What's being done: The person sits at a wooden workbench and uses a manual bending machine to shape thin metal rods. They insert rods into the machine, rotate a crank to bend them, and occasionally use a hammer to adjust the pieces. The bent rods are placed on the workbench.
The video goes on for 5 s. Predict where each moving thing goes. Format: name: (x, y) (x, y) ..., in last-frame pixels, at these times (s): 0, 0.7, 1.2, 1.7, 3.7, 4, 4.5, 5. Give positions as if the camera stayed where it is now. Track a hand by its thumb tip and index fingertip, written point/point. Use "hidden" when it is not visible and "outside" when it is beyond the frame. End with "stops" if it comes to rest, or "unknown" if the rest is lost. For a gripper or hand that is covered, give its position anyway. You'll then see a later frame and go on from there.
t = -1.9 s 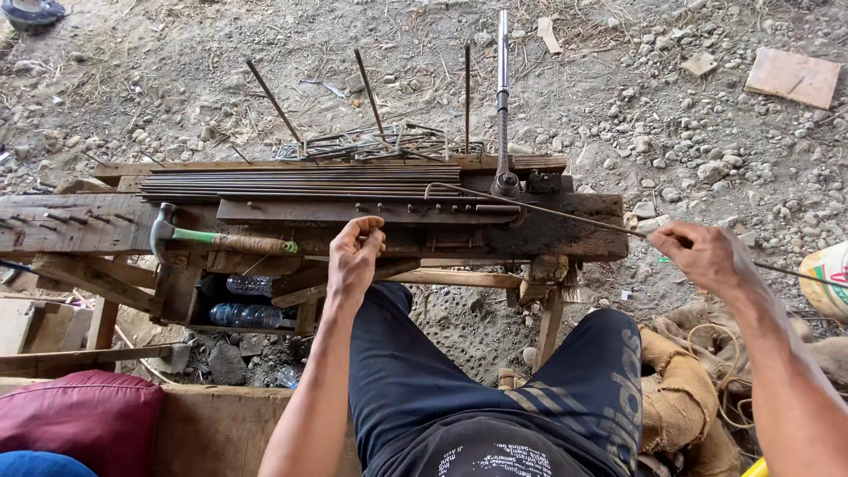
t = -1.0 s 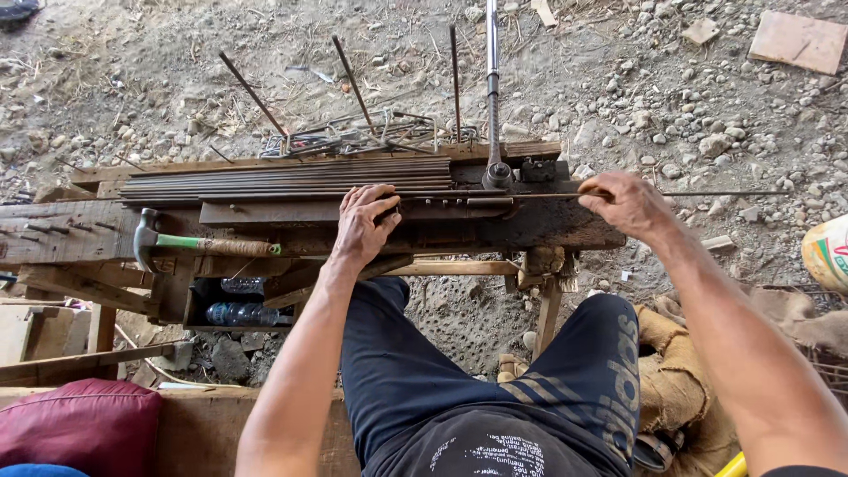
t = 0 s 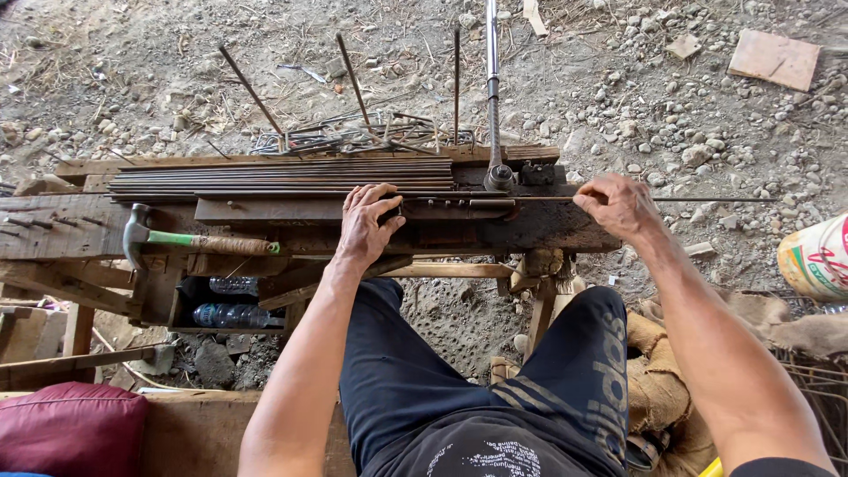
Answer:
thin metal rod with hooked end: (564, 199) (565, 199) (569, 199) (574, 202) (523, 305) (512, 308) (527, 307) (528, 319)
bending lever with chrome handle: (493, 87) (502, 87) (627, 131) (634, 142) (697, 286) (695, 299) (689, 270) (690, 264)
left hand: (404, 223)/(402, 200) (402, 226)/(400, 204) (403, 223)/(400, 203) (403, 225)/(400, 202) (522, 439)/(525, 438) (495, 450)/(497, 449) (553, 456)/(547, 452) outside/(546, 467)
right hand: (578, 198)/(577, 198) (511, 140)/(493, 135) (624, 138)/(617, 135) (624, 156)/(639, 153) (659, 281)/(694, 303) (654, 297)/(680, 311) (654, 269)/(686, 282) (653, 262)/(686, 281)

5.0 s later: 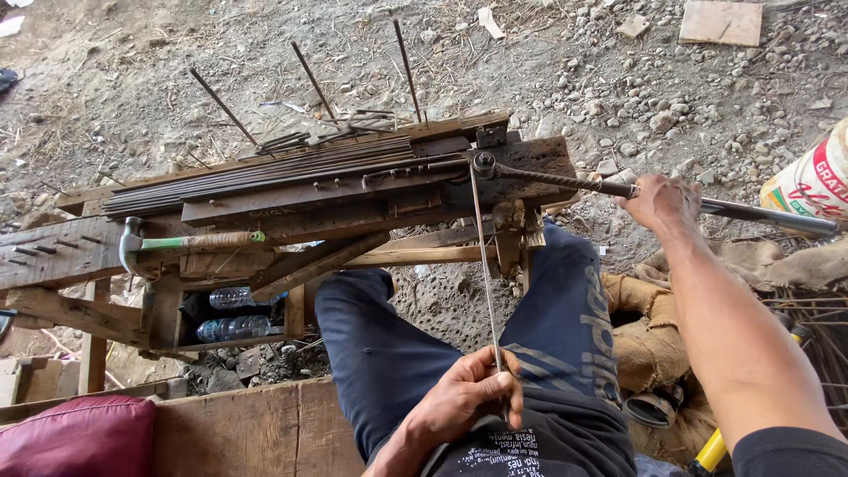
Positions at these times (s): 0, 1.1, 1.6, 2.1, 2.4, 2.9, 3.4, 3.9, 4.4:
thin metal rod with hooked end: (481, 238) (381, 179) (377, 202) (394, 197) (404, 184) (421, 161) (537, 81) (507, 116) (475, 30)
bending lever with chrome handle: (645, 195) (443, 41) stops
left hand: (510, 376)/(516, 369) (523, 346)/(520, 348) (455, 312)/(457, 308) (341, 167)/(340, 147) (350, 137)/(352, 123) (362, 107)/(373, 109) (414, 96)/(420, 118) (402, 86)/(409, 115) (395, 91)/(421, 98)
right hand: (611, 199)/(645, 212) (453, 257)/(432, 251) (452, 277)/(435, 278) (474, 274)/(458, 272) (485, 270)/(470, 265) (523, 243)/(508, 241) (606, 86)/(602, 88) (602, 136)/(606, 142) (628, 41)/(625, 47)

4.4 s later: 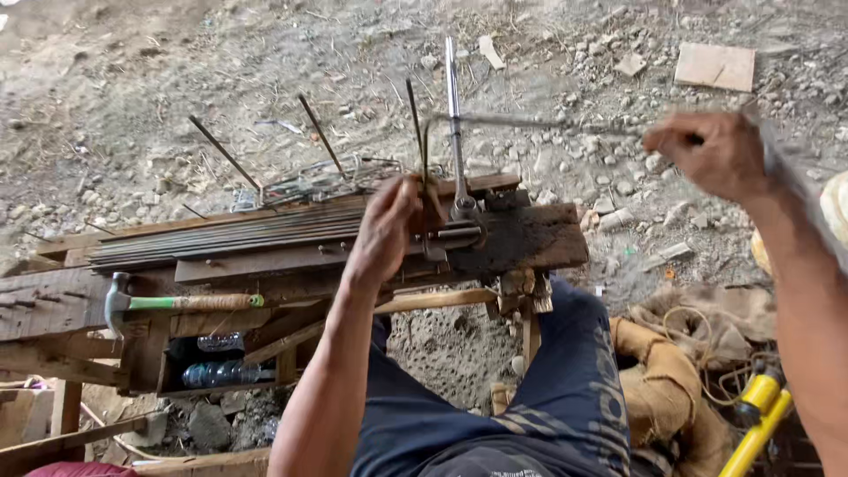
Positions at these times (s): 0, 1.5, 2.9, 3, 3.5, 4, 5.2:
thin metal rod with hooked end: (497, 121) (494, 226) (489, 221) (490, 220) (491, 225) (494, 238) (488, 255)
bending lever with chrome handle: (454, 119) (454, 119) (575, 147) (579, 151) (592, 164) (635, 213) (660, 292)
left hand: (415, 185)/(440, 189) (437, 305)/(429, 274) (437, 305)/(427, 275) (437, 305)/(427, 275) (436, 305)/(426, 274) (436, 300)/(427, 269) (442, 317)/(430, 285)
right hand: (650, 138)/(644, 140) (548, 224)/(549, 232) (578, 159)/(572, 156) (583, 163)/(575, 156) (591, 176)/(587, 176) (633, 217)/(628, 229) (627, 292)/(643, 297)

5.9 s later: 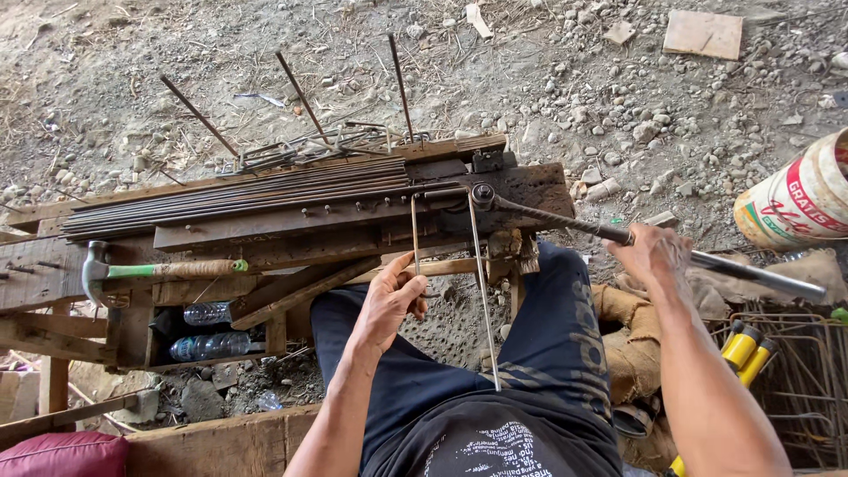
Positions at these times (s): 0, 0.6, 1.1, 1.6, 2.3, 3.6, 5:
thin metal rod with hooked end: (473, 212) (475, 212) (476, 213) (478, 205) (471, 171) (461, 166) (418, 187)
bending lever with chrome handle: (640, 241) (641, 239) (638, 257) (640, 225) (437, 82) stops
left hand: (425, 280)/(419, 254) (437, 299)/(450, 282) (482, 330)/(492, 328) (503, 306)/(511, 307) (421, 168)/(429, 161) (396, 136)/(407, 126) (384, 244)/(398, 223)
right hand: (614, 246)/(628, 251) (608, 241)/(626, 240) (603, 261)/(625, 264) (584, 249)/(595, 214) (498, 152)/(499, 159) (463, 64)/(475, 86) (641, 140)/(629, 135)

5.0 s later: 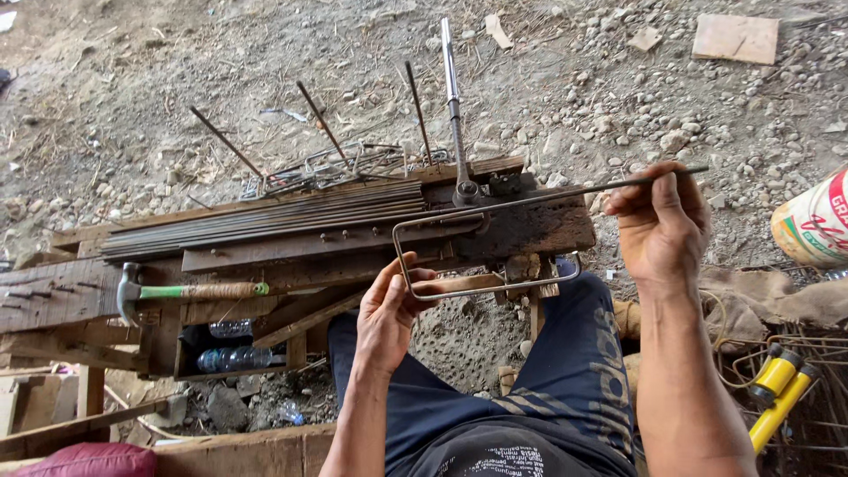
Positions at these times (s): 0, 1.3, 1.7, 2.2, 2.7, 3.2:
thin metal rod with hooked end: (431, 220) (401, 225) (397, 223) (400, 228) (400, 232) (404, 225)
bending lever with chrome handle: (453, 105) (453, 105) (453, 105) (453, 105) (585, 131) (600, 141)
left hand: (397, 277)/(411, 254) (379, 260)/(374, 234) (378, 261)/(373, 233) (377, 268)/(370, 240) (378, 269)/(368, 244) (404, 257)/(387, 234)
right hand: (660, 179)/(648, 174) (539, 204)/(529, 209) (531, 159)/(530, 161) (490, 144)/(447, 133) (585, 138)/(584, 138) (607, 152)/(609, 154)

